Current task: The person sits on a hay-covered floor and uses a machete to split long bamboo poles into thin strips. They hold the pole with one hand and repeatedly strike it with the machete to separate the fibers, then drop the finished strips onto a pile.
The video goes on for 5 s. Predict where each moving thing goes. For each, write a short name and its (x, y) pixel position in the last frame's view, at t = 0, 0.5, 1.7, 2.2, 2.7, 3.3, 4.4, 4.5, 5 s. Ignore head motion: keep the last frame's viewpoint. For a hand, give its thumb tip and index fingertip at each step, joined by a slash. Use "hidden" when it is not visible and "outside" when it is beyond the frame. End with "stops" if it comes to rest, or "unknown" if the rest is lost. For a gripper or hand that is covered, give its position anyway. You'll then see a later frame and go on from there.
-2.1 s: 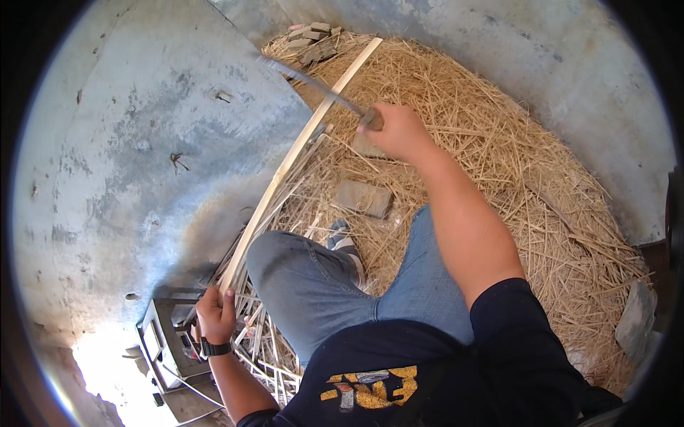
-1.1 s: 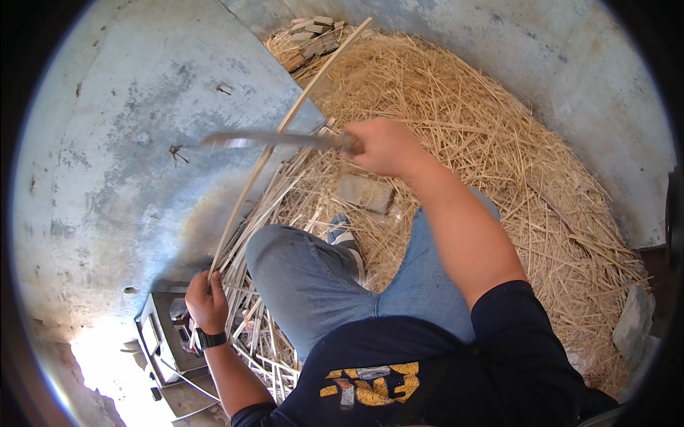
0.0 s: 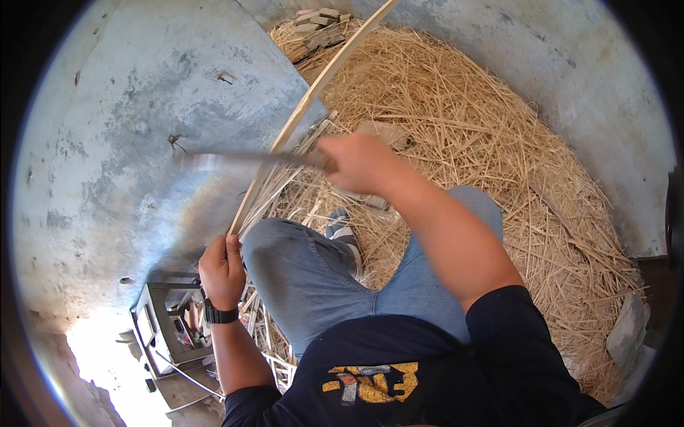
machete: (267, 159) (274, 141) (268, 195) (264, 175) (278, 137) (269, 160) (321, 82) (303, 102) (317, 80)
left hand: (232, 237)/(234, 248) (229, 247)/(230, 259) (244, 253)/(231, 261) (257, 239)/(240, 248) (256, 239)/(236, 250) (255, 244)/(242, 253) (243, 244)/(228, 253) (243, 243)/(228, 252) (245, 250)/(228, 257)
right hand: (330, 166)/(330, 154) (333, 161)/(336, 148) (339, 174)/(335, 165) (329, 171)/(331, 157) (332, 162)/(337, 151) (338, 165)/(337, 155) (374, 120)/(379, 112) (366, 132)/(368, 123) (364, 121)/(371, 117)

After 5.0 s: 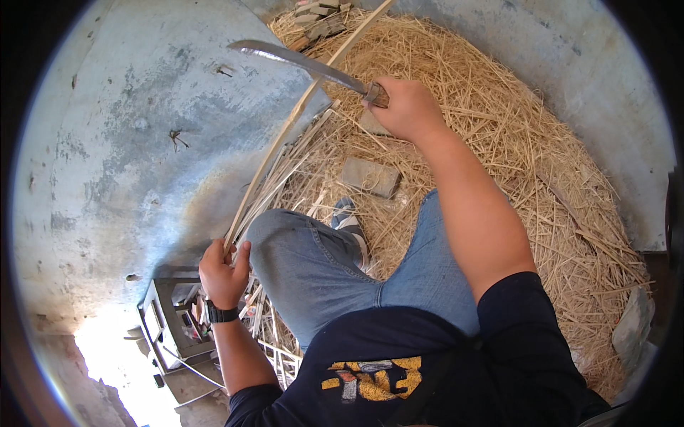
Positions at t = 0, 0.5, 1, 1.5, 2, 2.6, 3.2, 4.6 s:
machete: (316, 68) (310, 89) (277, 138) (312, 77) (341, 58) (448, 79) (431, 57) (443, 75)
long pale bamboo strip: (286, 127) (281, 128) (284, 128) (246, 128) (258, 143) (218, 188) (236, 352) (247, 397)
left hand: (247, 242)/(231, 250) (249, 243)/(233, 253) (258, 258)/(245, 261) (229, 266)/(223, 273) (230, 270)/(228, 276) (209, 298)/(206, 309) (272, 385)/(272, 395) (302, 403)/(315, 406)
right hand: (366, 108)/(373, 104) (352, 127)/(359, 117) (341, 142)/(345, 130) (359, 129)/(359, 120) (372, 105)/(375, 93) (427, 78)/(434, 86) (412, 72)/(419, 79) (420, 79)/(427, 86)

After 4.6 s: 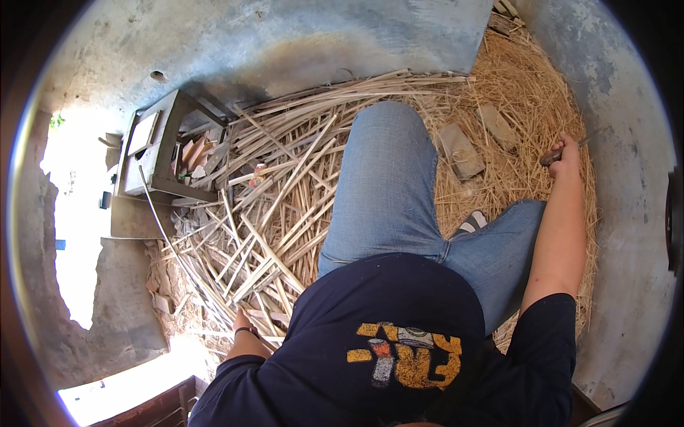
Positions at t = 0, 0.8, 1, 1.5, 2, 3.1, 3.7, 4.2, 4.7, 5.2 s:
machete: (577, 145) (559, 148) (569, 148) (571, 151) (574, 138) (557, 146) (554, 139) (554, 133) stops
long pale bamboo strip: (187, 267) (195, 323) (205, 322) (226, 314) (233, 311) hidden hidden hidden hidden hidden
long pale bamboo strip: hidden hidden hidden hidden hidden (323, 203) (316, 195) (307, 185) (315, 159) (286, 69)
left hand: (237, 305)/(247, 314) (225, 305)/(237, 316) (210, 308)/(222, 319) (227, 303)/(240, 310) (242, 280)/(232, 293) (332, 208)/(314, 200) (320, 196)/(310, 192) (319, 183)/(308, 183) (321, 158)/(314, 169) (302, 50)/(295, 68)
right hand: (561, 131)/(562, 139) (563, 132)/(564, 139) (561, 133)/(563, 141) (561, 136)/(562, 142) (558, 129)/(560, 139) (555, 172)/(562, 179) (553, 165)/(560, 173) (552, 158)/(559, 166) stops

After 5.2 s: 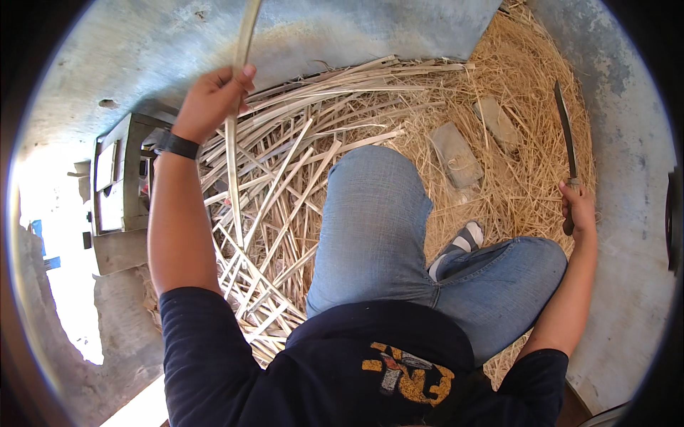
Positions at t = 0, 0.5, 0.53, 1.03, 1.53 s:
machete: (570, 155) (575, 161) (575, 161) (574, 159) (559, 146)
long pale bamboo strip: (234, 96) outside outside outside outside

